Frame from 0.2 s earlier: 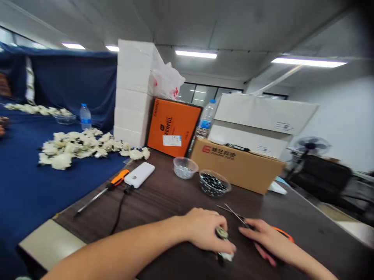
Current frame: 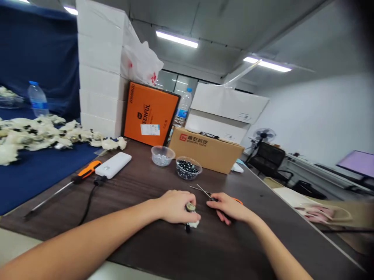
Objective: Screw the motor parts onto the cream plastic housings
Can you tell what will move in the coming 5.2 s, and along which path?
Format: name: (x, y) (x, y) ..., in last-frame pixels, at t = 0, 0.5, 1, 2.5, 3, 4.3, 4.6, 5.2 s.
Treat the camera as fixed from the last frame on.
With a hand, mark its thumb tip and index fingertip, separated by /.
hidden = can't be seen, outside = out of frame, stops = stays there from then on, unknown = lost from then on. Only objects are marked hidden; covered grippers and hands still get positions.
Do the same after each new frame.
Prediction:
cream plastic housing with motor: (191, 216) (192, 217) (193, 222) (195, 236) (194, 236) (193, 227) (198, 228) (197, 221)
black-handled screwdriver: (212, 199) (212, 201) (210, 203) (207, 206) (208, 209) (212, 205) (209, 210) (212, 205)
left hand: (199, 220)/(193, 210) (199, 218)/(194, 212) (200, 222)/(195, 216) (202, 221)/(197, 214) (200, 243)/(195, 229) (195, 247)/(200, 222) (194, 231)/(207, 224) (205, 244)/(205, 227)
right hand: (205, 204)/(208, 208) (206, 209)/(207, 210) (205, 210)/(206, 209) (205, 210)/(207, 208) (207, 214)/(208, 212) (206, 208)/(206, 207) (201, 215)/(200, 220) (204, 209)/(202, 211)

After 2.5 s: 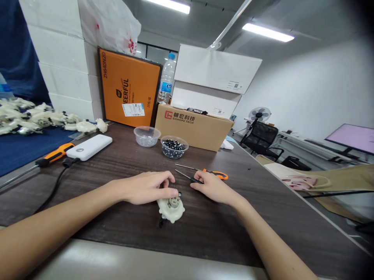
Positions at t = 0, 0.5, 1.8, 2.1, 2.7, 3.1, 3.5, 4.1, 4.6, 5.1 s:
cream plastic housing with motor: (171, 206) (171, 206) (171, 198) (175, 198) (174, 192) (169, 181) (168, 183) (168, 183) stops
black-handled screwdriver: (193, 180) (192, 182) (195, 178) (189, 181) (191, 176) (201, 190) (203, 194) (201, 195) stops
left hand: (178, 191)/(176, 186) (176, 211)/(175, 200) (172, 215)/(179, 193) (171, 202)/(185, 194) (180, 212)/(183, 197) (175, 192)/(174, 181) (176, 191)/(173, 179) (178, 192)/(173, 180) (179, 189)/(174, 180) (176, 188)/(175, 181)
right hand: (190, 183)/(193, 182) (190, 186)/(193, 185) (189, 181)/(190, 180) (180, 187)/(180, 191) (182, 180)/(182, 183) (201, 195)/(199, 189) (201, 197)/(202, 195) (201, 199)/(200, 197) (202, 198)/(198, 199) (204, 198)/(198, 200)

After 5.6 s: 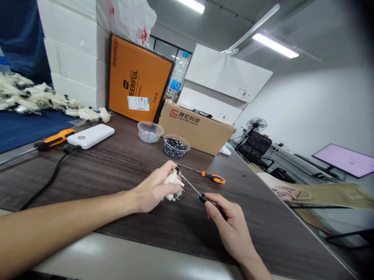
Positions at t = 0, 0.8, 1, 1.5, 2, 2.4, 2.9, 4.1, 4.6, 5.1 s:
black-handled screwdriver: (203, 198) (202, 200) (201, 201) (200, 204) (200, 204) (200, 202) (198, 203) (198, 203) (199, 203) (201, 206)
left hand: (182, 187)/(179, 180) (175, 196)/(181, 183) (175, 197)/(180, 185) (173, 199)/(180, 188) (172, 202)/(180, 189) (174, 200)/(182, 186) (173, 199)/(178, 188) (175, 198)/(176, 189) (184, 217)/(173, 188) (174, 204)/(173, 191)
right hand: (206, 201)/(200, 200) (201, 203)/(199, 201) (202, 206)/(200, 202) (201, 210)/(198, 203) (199, 202)/(201, 211) (200, 208)/(197, 201) (197, 203)/(196, 214) (196, 203)/(195, 212) (196, 205)/(195, 208) (201, 212)/(196, 204)

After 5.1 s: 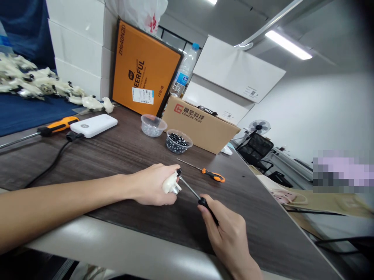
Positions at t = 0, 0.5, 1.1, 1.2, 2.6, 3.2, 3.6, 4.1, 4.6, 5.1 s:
cream plastic housing with motor: (172, 183) (173, 180) (171, 184) (173, 181) (168, 167) (167, 168) (168, 167) (168, 168) (168, 169) (171, 171)
black-handled screwdriver: (202, 201) (201, 199) (198, 205) (199, 202) (192, 182) stops
left hand: (175, 197)/(175, 185) (178, 198)/(180, 185) (172, 195)/(174, 187) (176, 190)/(177, 184) (171, 173)/(172, 169) (169, 174)/(171, 170) (170, 172)/(173, 166) (172, 174)/(174, 169) (181, 177)/(176, 169) (189, 178)/(178, 173)
right hand: (201, 207)/(196, 199) (199, 200)/(197, 200) (198, 199)/(193, 219) (197, 198)/(193, 209) (188, 181)/(188, 188) (192, 185)/(189, 186) (190, 182)/(189, 185) (194, 185)/(190, 179) (189, 181)/(186, 190) (189, 180)/(189, 188)

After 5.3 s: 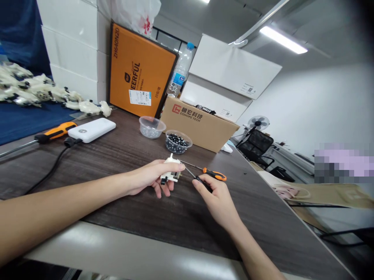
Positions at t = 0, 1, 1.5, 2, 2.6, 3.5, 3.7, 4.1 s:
cream plastic housing with motor: (171, 170) (174, 197) (175, 192) (181, 192) (178, 193) (180, 193) (185, 186) (182, 186)
black-handled screwdriver: (198, 179) (190, 188) (196, 186) (201, 184) (194, 194) (198, 210) (203, 198) (201, 194)
left hand: (187, 165)/(176, 178) (189, 179)/(176, 216) (181, 166)/(181, 216) (187, 201)/(198, 199) (186, 168)/(170, 217) (181, 169)/(162, 219) (183, 167)/(172, 207) (193, 200)/(187, 190)
right hand: (192, 179)/(195, 189) (181, 194)/(178, 193) (185, 192)/(186, 193) (191, 187)/(192, 196) (183, 197)/(185, 182) (186, 206)/(185, 194) (189, 197)/(191, 188) (186, 195)/(188, 193)

